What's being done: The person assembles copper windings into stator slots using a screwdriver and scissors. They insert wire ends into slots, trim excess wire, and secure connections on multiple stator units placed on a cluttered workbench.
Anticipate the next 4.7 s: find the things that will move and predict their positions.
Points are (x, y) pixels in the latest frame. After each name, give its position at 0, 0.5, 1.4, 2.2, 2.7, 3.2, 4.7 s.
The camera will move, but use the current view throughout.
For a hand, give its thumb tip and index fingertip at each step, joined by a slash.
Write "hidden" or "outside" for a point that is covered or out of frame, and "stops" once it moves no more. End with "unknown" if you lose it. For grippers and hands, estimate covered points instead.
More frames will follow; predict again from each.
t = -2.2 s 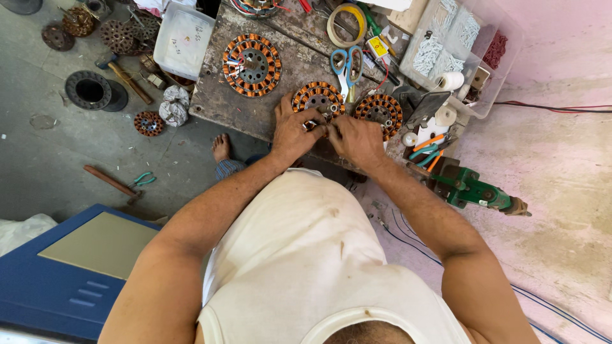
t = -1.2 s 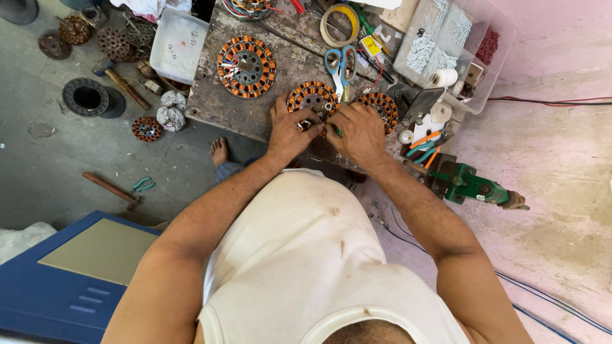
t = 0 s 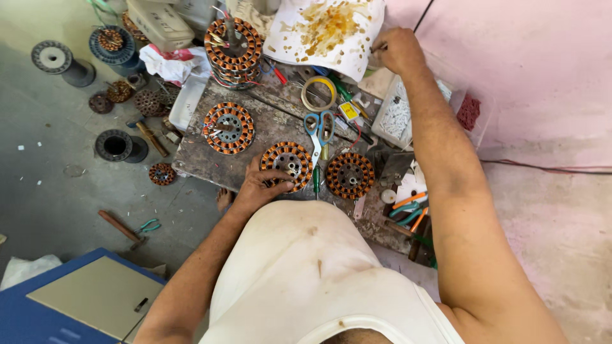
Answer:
copper-wound stator: (286, 167) (286, 168) (289, 167) (303, 168) stops
small white insulation paper piece: hidden hidden (386, 53) (301, 221) (299, 244) hidden (317, 198)
stained white paper sheet: (325, 31) (330, 36) (289, 59) stops
left hand: (290, 188)/(288, 178) (290, 194)/(290, 179) (285, 191)/(283, 173) (295, 228)/(300, 213) (290, 250)/(301, 237) (286, 338)/(303, 330) (291, 194)/(307, 161)
right hand: (377, 51)/(373, 43) (366, 58)/(365, 48) (389, 56)/(390, 40) (306, 231)/(310, 217) (300, 252)/(308, 243) outside (319, 204)/(325, 203)

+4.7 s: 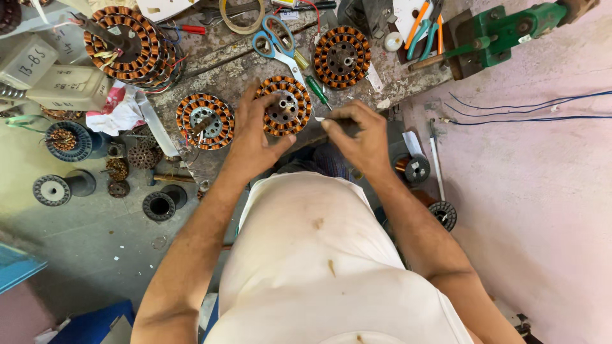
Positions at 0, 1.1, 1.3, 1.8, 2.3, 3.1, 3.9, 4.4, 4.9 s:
copper-wound stator: (283, 106) (291, 104) (291, 105) (292, 105) (293, 105) (289, 89) (260, 94) stops
stained white paper sheet: (164, 7) (164, 7) (164, 7) (164, 7) (164, 7) (164, 7) outside outside outside
left hand: (294, 138)/(279, 94) (295, 118)/(297, 110) (297, 118)/(298, 110) (297, 118)/(298, 110) (297, 118)/(299, 109) (301, 101)/(287, 69) (263, 181)/(233, 180) (252, 170)/(230, 164) (262, 162)/(252, 154)
right hand: (326, 124)/(330, 117) (309, 119)/(312, 114) (310, 124)/(313, 114) (310, 129)/(309, 118) (316, 131)/(309, 119) (327, 30)/(323, 8) outside outside unknown

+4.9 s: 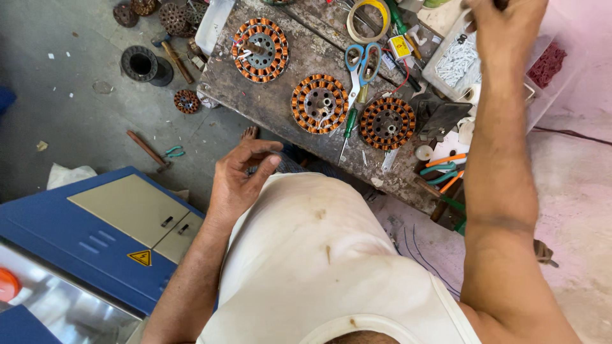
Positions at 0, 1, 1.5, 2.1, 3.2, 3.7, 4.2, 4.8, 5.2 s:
copper-wound stator: (319, 103) (319, 103) (319, 103) (319, 103) (311, 113) stops
small white insulation paper piece: hidden (308, 191) hidden hidden (310, 139) hidden hidden hidden hidden
left hand: (279, 159)/(277, 145) (295, 196)/(307, 179) (215, 315)/(220, 317) outside (312, 132)/(305, 124) (307, 129)/(310, 123) stops

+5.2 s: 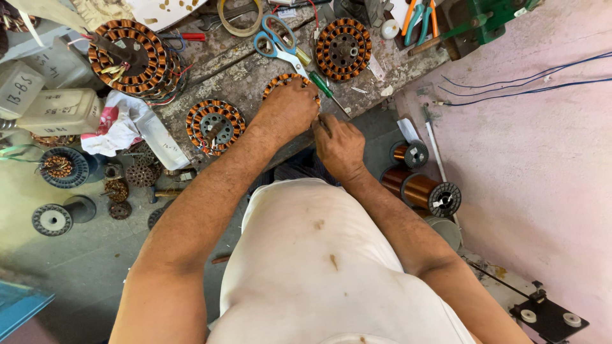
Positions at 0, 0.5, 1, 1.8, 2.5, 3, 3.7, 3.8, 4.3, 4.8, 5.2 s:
copper-wound stator: (292, 99) (293, 101) (294, 101) (300, 103) (304, 108) (307, 106) (301, 102) stops
thin white wire sleeve: hidden hidden hidden hidden hidden hidden hidden hidden (387, 92) (342, 149) (290, 165)
left hand: (304, 114)/(301, 110) (305, 114)/(300, 109) (308, 115)/(303, 110) (318, 112)/(320, 103) (332, 136)/(306, 120) (331, 126)/(318, 122) (330, 120)/(319, 123) (323, 123)/(314, 128) (343, 155)/(336, 151) (347, 154)/(345, 145) (289, 171)/(285, 158)
right hand: (318, 129)/(315, 120) (317, 132)/(316, 123) (320, 122)/(324, 117) (328, 119)/(335, 106) (320, 115)/(320, 101) (344, 103)/(342, 96) (420, 66)/(420, 57) (412, 82)/(412, 73) (396, 97)/(399, 90) (356, 153)/(358, 145) (308, 58)/(293, 63)

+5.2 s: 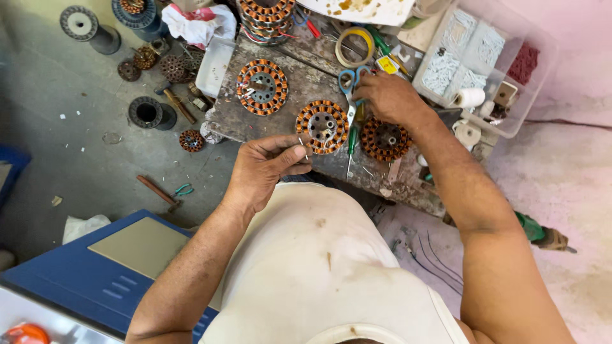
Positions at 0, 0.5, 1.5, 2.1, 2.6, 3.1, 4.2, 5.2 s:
blue-handled scissors: (352, 92) (358, 117) (375, 187) (358, 184) (411, 213) (411, 189) (419, 188) (419, 188)
copper-wound stator: (321, 127) (321, 127) (321, 127) (321, 127) (321, 127) (321, 127) (341, 128) (342, 125)
thin white wire sleeve: (302, 147) (269, 140) (325, 135) (333, 145) (339, 152) (322, 152) hidden (363, 138)
left hand: (299, 150)/(303, 141) (270, 145)/(270, 142) (321, 142)/(320, 136) (337, 166)/(340, 158) (333, 158)/(336, 150) (318, 156)/(321, 149) (325, 156)/(326, 145) (349, 147)/(350, 140)
right hand: (367, 108)/(355, 101) (374, 91)/(355, 89) (367, 219)/(374, 178) (338, 226)/(364, 166) (386, 229)/(422, 194) (394, 210)/(416, 181) (345, 148)/(348, 138) (364, 140)/(367, 138)

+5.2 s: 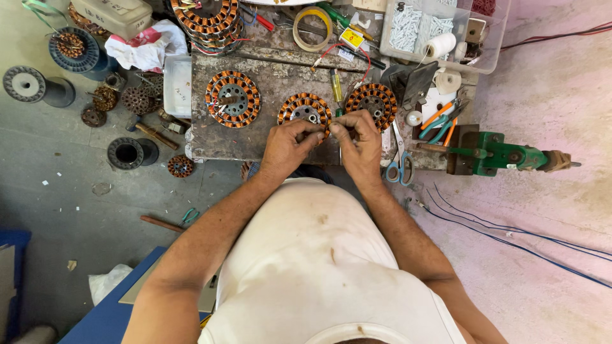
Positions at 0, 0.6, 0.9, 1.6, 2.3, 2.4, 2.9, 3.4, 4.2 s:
right hand: (332, 126)/(334, 123) (336, 126)/(338, 116) (333, 126)/(335, 117) (332, 127)/(333, 118) (324, 134)/(325, 126) (322, 135)/(323, 127) (319, 138)/(320, 128) (314, 141)/(319, 132) (314, 139)/(318, 126)

